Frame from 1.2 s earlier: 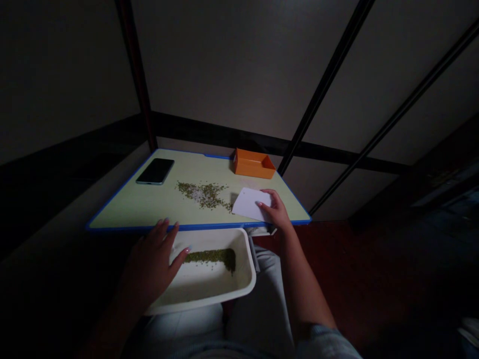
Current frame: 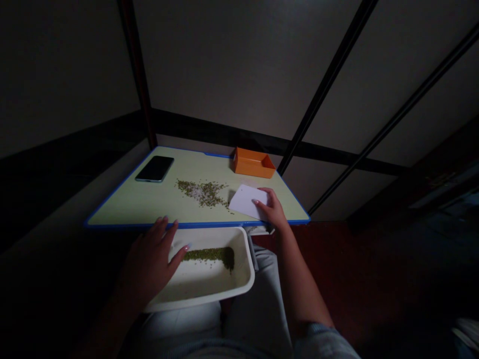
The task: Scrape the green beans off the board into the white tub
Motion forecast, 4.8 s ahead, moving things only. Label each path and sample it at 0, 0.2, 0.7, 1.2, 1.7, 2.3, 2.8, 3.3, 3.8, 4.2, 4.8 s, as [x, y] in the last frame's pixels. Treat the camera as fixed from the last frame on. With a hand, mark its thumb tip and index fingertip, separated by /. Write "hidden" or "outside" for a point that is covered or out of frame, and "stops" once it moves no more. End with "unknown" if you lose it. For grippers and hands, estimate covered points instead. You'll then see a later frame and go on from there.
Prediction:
white scraper card: [249, 201] [249, 202] [247, 202] [244, 202] [242, 202] [236, 204] [229, 207] [228, 209] [236, 202] [253, 198] [253, 202]
right hand: [255, 201]/[259, 191] [255, 201]/[259, 191] [253, 203]/[258, 192] [250, 202]/[255, 193] [248, 202]/[252, 192] [241, 204]/[245, 194] [235, 207]/[239, 196] [235, 208]/[239, 197] [243, 202]/[249, 194] [260, 198]/[268, 192] [257, 201]/[264, 195]

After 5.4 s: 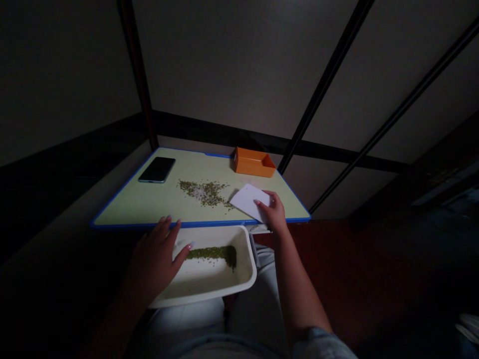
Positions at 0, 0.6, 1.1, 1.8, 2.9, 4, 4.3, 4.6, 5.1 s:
white scraper card: [251, 201] [252, 206] [249, 206] [255, 206] [251, 205] [241, 206] [238, 204] [236, 203] [231, 202]
right hand: [256, 201]/[262, 194] [258, 205]/[263, 197] [254, 206]/[259, 197] [261, 205]/[267, 197] [257, 205]/[263, 197] [248, 205]/[253, 197] [244, 204]/[250, 196] [242, 203]/[248, 195] [237, 201]/[242, 192]

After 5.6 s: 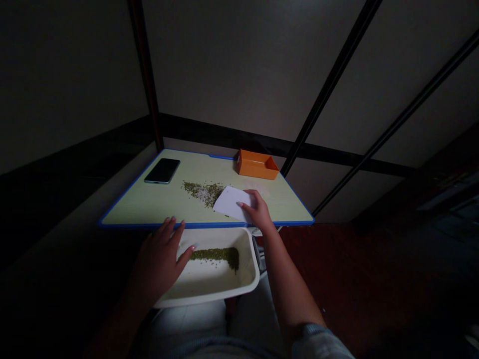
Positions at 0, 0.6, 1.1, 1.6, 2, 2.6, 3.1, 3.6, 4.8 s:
white scraper card: [233, 203] [232, 207] [233, 210] [235, 204] [219, 204] [247, 193] [259, 203] [256, 203] [264, 201]
right hand: [240, 204]/[244, 194] [239, 206]/[242, 196] [238, 209]/[242, 199] [239, 204]/[243, 194] [224, 204]/[226, 192] [252, 195]/[259, 185] [264, 203]/[269, 195] [262, 204]/[267, 195] [270, 200]/[276, 195]

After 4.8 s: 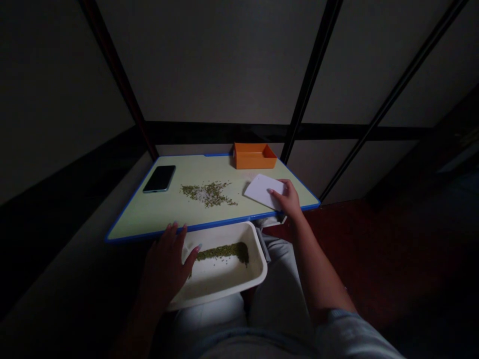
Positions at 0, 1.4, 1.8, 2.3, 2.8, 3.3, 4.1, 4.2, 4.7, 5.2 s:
white scraper card: [264, 191] [257, 195] [255, 194] [254, 194] [259, 189] [256, 194] [266, 187] [271, 183] [265, 187] [264, 179]
right hand: [270, 190]/[276, 183] [262, 194]/[267, 185] [261, 194]/[266, 185] [259, 194]/[264, 185] [266, 189]/[273, 182] [260, 193]/[267, 186] [271, 185]/[277, 179] [276, 182]/[284, 178] [269, 187]/[276, 181] [269, 180]/[273, 171]

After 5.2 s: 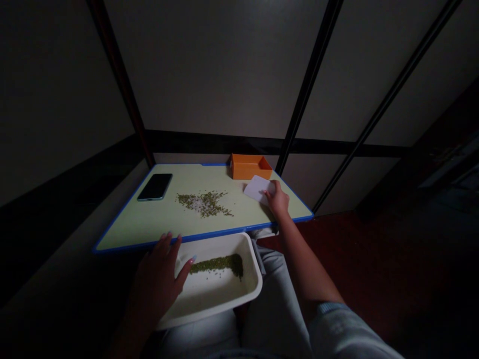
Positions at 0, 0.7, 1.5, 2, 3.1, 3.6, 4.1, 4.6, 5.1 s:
white scraper card: [260, 190] [237, 197] [232, 200] [255, 205] [254, 211] [252, 215] [245, 216] [250, 221] [230, 233]
right hand: [265, 191]/[269, 183] [244, 197]/[246, 187] [239, 200]/[242, 189] [262, 205]/[267, 196] [261, 211]/[265, 201] [258, 213]/[262, 204] [253, 215]/[258, 205] [257, 229]/[254, 222] [245, 245]/[231, 241]

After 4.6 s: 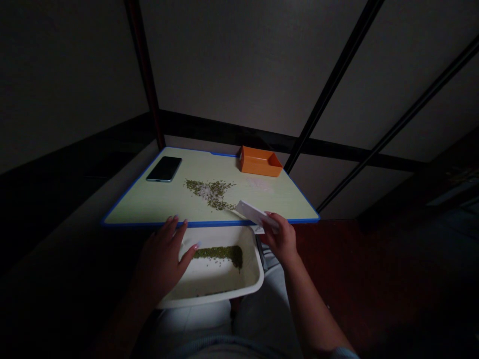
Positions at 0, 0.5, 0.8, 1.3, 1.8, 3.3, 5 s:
white scraper card: [256, 215] [234, 224] [239, 221] [249, 212] [255, 202] [259, 191] hidden
right hand: [262, 224]/[261, 217] [248, 238]/[235, 233] [252, 238]/[238, 230] [263, 226]/[249, 216] [270, 211]/[256, 197] [266, 190]/[271, 179] unknown

